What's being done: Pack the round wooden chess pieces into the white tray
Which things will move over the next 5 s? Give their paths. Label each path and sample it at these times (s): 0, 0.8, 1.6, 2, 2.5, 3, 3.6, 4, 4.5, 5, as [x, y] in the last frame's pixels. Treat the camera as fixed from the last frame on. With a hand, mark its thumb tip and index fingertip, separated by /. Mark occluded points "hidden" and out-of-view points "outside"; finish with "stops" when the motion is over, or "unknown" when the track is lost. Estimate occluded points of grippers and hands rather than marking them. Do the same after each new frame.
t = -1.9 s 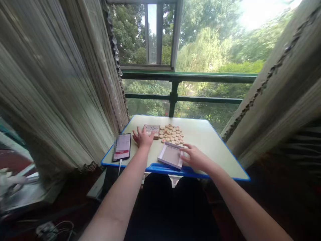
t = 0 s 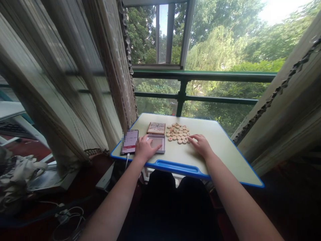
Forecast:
white shallow tray: [156, 144] [157, 145] [162, 147] [165, 151] [169, 152] [170, 155] [173, 153] [174, 153] [174, 154] [175, 156]
left hand: [160, 145]/[153, 141] [159, 145]/[154, 141] [157, 144]/[156, 145] [160, 148]/[158, 144] [166, 156]/[163, 139] [166, 164]/[168, 145] [168, 162]/[167, 142] [169, 162]/[168, 141] [169, 161]/[168, 139] [171, 148]/[167, 140]
right hand: [188, 138]/[188, 140] [187, 140]/[187, 141] [186, 142]/[184, 141] [184, 144]/[180, 141] [182, 145]/[180, 143] [182, 143]/[182, 142] [184, 140]/[183, 141] [181, 137]/[180, 140] [181, 138]/[179, 140] [189, 134]/[187, 133]

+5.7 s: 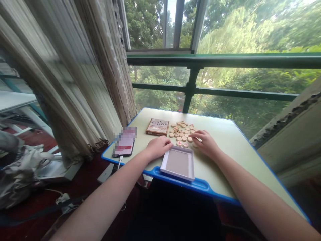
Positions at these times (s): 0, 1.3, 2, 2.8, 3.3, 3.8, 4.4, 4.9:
left hand: [172, 144]/[170, 146] [186, 139]/[186, 141] [186, 140]/[184, 139] [185, 139]/[183, 139] [186, 138]/[182, 139] [185, 134]/[180, 138] [185, 134]/[179, 138] [185, 137]/[184, 135]
right hand: [192, 136]/[188, 137] [192, 140]/[190, 141] [189, 142]/[190, 143] [197, 132]/[195, 135] [194, 135]/[193, 135] [193, 136]/[193, 136] [194, 135]/[195, 136] [195, 136]/[196, 136]

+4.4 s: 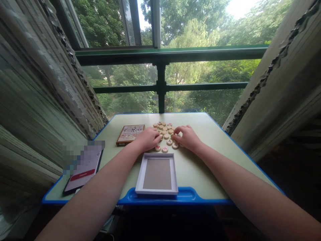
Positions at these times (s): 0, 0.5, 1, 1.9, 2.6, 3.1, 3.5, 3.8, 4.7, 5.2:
right hand: [173, 135]/[174, 135] [174, 135]/[175, 135] [174, 135]/[174, 135] [174, 138]/[174, 138] [173, 136]/[172, 135] [174, 138]/[170, 138] [171, 136]/[169, 135] [166, 141]/[164, 139] [169, 138]/[167, 132] [169, 138]/[167, 137]

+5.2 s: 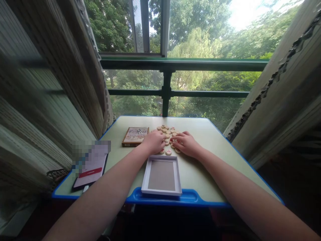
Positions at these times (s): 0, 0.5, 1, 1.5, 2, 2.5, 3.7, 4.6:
left hand: [165, 141]/[165, 141] [162, 139]/[165, 140] [164, 140]/[165, 143] [162, 137]/[166, 130] [166, 144]/[166, 143] [165, 139]/[166, 139] [154, 143]/[159, 142] [158, 144]/[161, 143]

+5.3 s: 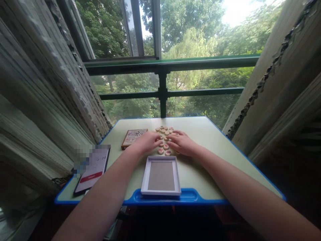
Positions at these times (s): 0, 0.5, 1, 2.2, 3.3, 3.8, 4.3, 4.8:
left hand: [162, 142]/[160, 142] [161, 141]/[164, 142] [161, 141]/[162, 142] [164, 138]/[166, 132] [162, 132]/[163, 132] [166, 135]/[165, 137] [164, 135]/[164, 139] [165, 136]/[165, 140]
right hand: [168, 143]/[165, 139] [167, 147]/[164, 145] [167, 146]/[165, 148] [173, 136]/[171, 139] [175, 133]/[174, 135] [175, 134]/[174, 138] [178, 134]/[176, 134] [177, 133]/[174, 130]

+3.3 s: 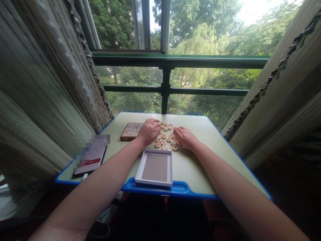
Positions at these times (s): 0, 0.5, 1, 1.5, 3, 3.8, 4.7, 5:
left hand: [161, 127]/[162, 127] [164, 130]/[164, 132] [162, 130]/[162, 134] stops

